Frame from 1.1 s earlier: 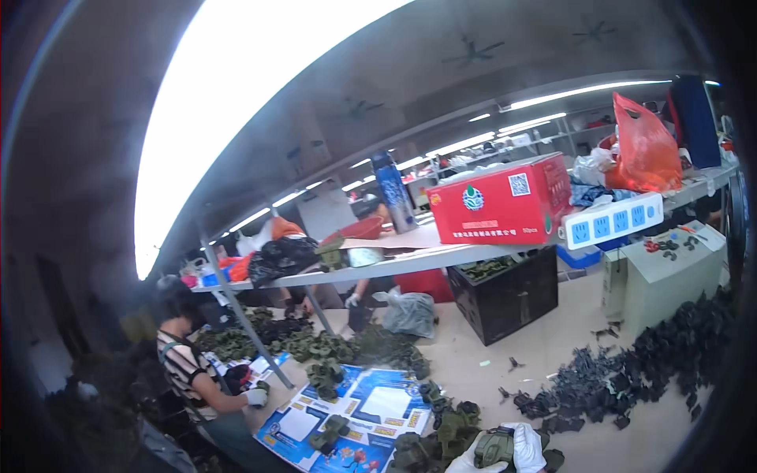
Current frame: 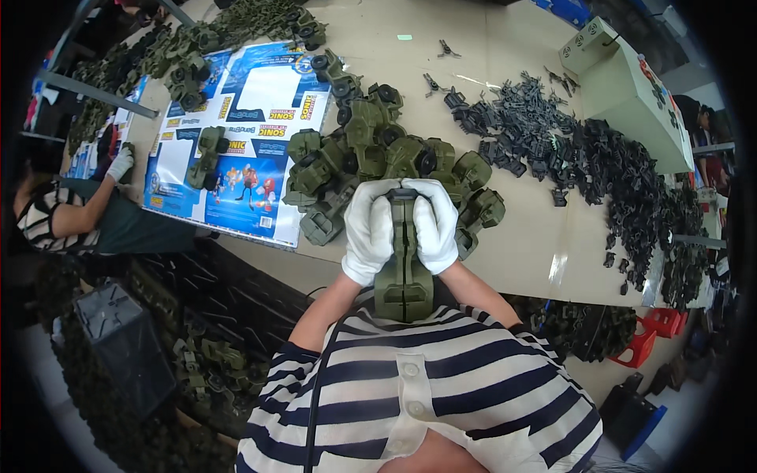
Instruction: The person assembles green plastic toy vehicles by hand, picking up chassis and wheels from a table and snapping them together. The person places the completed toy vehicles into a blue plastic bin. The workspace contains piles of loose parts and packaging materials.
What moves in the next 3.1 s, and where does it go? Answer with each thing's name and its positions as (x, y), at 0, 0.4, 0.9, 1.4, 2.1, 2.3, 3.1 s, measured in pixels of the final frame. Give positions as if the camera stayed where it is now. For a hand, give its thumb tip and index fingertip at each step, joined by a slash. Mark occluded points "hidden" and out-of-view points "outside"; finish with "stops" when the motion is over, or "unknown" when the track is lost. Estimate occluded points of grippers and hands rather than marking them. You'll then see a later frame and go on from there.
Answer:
green plastic toy vehicle: (403, 251) (389, 237) (407, 241) (411, 243) (439, 245) (444, 229) (459, 215)
small black plastic part: (403, 193) (391, 180) (416, 181) (432, 188) (482, 197) (508, 195) hidden
left hand: (383, 204)/(389, 187) (362, 174)/(389, 172) (386, 173)/(410, 173) (422, 227)/(395, 167) (451, 263)/(445, 191) (465, 249)/(447, 170) (471, 235)/(478, 149)
right hand: (413, 204)/(409, 188) (402, 188)/(401, 171) (447, 165)/(413, 174) (470, 182)/(443, 180) (491, 168)/(466, 169) (503, 208)/(489, 167) (488, 229)/(482, 163)

